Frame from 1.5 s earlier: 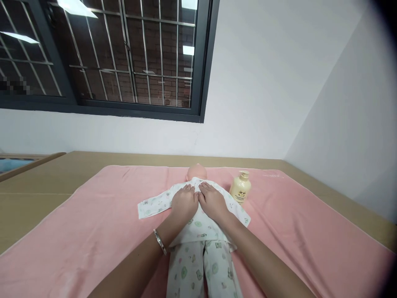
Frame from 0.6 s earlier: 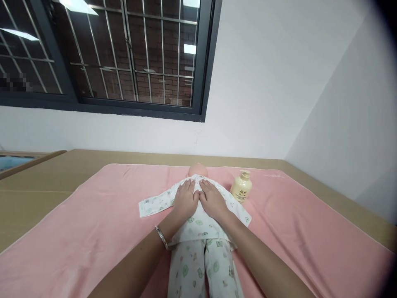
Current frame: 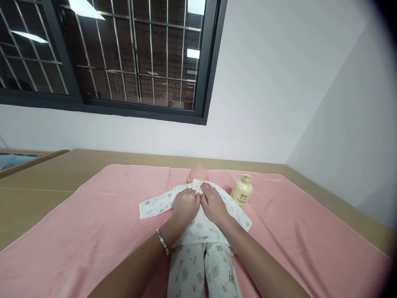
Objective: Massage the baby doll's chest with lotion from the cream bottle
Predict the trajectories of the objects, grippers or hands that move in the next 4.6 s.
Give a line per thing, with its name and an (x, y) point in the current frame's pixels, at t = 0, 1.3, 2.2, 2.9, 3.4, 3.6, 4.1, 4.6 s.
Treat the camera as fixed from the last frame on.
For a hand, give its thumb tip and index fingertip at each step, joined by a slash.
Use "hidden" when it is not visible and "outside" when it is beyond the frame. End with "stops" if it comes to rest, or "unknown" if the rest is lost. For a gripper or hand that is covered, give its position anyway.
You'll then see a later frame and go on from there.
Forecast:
left hand: (196, 194)/(196, 197) (196, 191)/(197, 191) (196, 192)/(195, 185) (196, 193)/(194, 185) (196, 193)/(194, 185) (196, 193)/(195, 185) (195, 195)/(197, 198) (196, 194)/(197, 187)

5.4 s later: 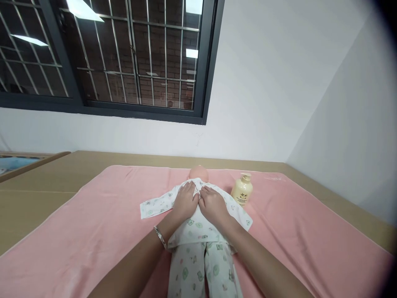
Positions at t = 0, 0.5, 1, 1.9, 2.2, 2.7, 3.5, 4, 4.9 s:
left hand: (196, 193)/(196, 184) (197, 193)/(197, 184) (196, 194)/(196, 185) (193, 194)/(194, 184) (192, 195)/(194, 185) (196, 196)/(198, 185) (224, 169)/(233, 171) (225, 168)/(235, 169) (203, 173)/(218, 176)
right hand: (201, 196)/(197, 193) (202, 194)/(199, 183) (203, 194)/(200, 184) (200, 196)/(195, 186) (201, 196)/(196, 185) (207, 186)/(202, 177) (249, 182)/(243, 170) (246, 181)/(238, 171) (239, 176)/(237, 178)

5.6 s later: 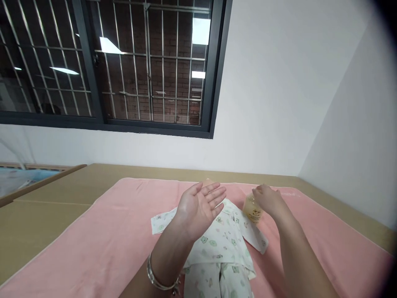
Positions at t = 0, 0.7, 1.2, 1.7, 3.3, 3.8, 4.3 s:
left hand: (205, 183)/(218, 183) (214, 190)/(228, 187) unknown
right hand: (256, 190)/(254, 194) (209, 217)/(210, 191) (209, 245)/(222, 201) (219, 237)/(215, 198) (193, 291)/(201, 236) (197, 291)/(200, 229) (196, 296)/(204, 231)

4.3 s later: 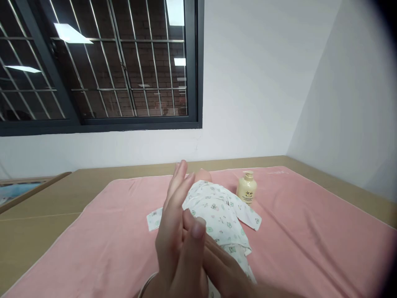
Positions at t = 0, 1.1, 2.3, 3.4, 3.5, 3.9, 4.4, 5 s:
left hand: (198, 212)/(191, 179) (231, 202)/(225, 186) (193, 188)/(198, 187) (200, 197)/(201, 189) (200, 197)/(198, 187) (200, 193)/(196, 186) (202, 194)/(205, 192) (201, 194)/(200, 186)
right hand: (182, 295)/(184, 227) (233, 189)/(222, 171) (206, 195)/(209, 186) (205, 192)/(206, 191) (205, 192)/(206, 191) (206, 193)/(206, 190) stops

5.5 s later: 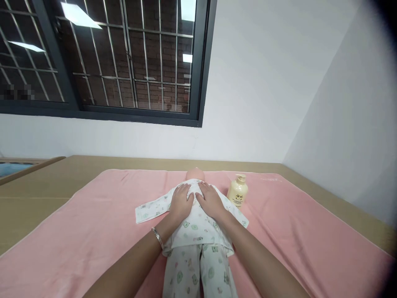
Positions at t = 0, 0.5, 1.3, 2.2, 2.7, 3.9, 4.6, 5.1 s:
left hand: (191, 193)/(192, 185) (189, 193)/(191, 188) (191, 193)/(192, 191) (192, 191)/(193, 186) (192, 193)/(192, 195) (193, 194)/(192, 195) (193, 193)/(192, 186) (194, 193)/(193, 186)
right hand: (197, 193)/(198, 183) (198, 196)/(198, 193) (200, 191)/(199, 194) (200, 191)/(198, 185) (200, 191)/(197, 187) (199, 192)/(196, 191) (200, 191)/(197, 185) (200, 192)/(197, 185)

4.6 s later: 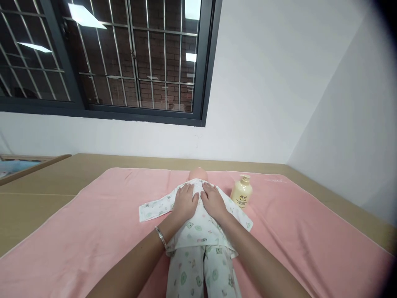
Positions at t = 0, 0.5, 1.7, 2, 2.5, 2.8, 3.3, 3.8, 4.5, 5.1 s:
left hand: (196, 193)/(195, 185) (197, 192)/(196, 186) (196, 191)/(196, 188) (197, 193)/(198, 197) (195, 189)/(195, 186) (195, 190)/(195, 186) (195, 191)/(196, 185) (196, 192)/(199, 195) (195, 193)/(195, 187) (194, 191)/(193, 186)
right hand: (203, 191)/(200, 184) (203, 191)/(200, 185) (202, 195)/(199, 190) (202, 192)/(201, 185) (199, 197)/(199, 194) (200, 195)/(198, 192) (201, 194)/(200, 184) (204, 189)/(201, 186) (201, 193)/(199, 189) (199, 197)/(202, 188)

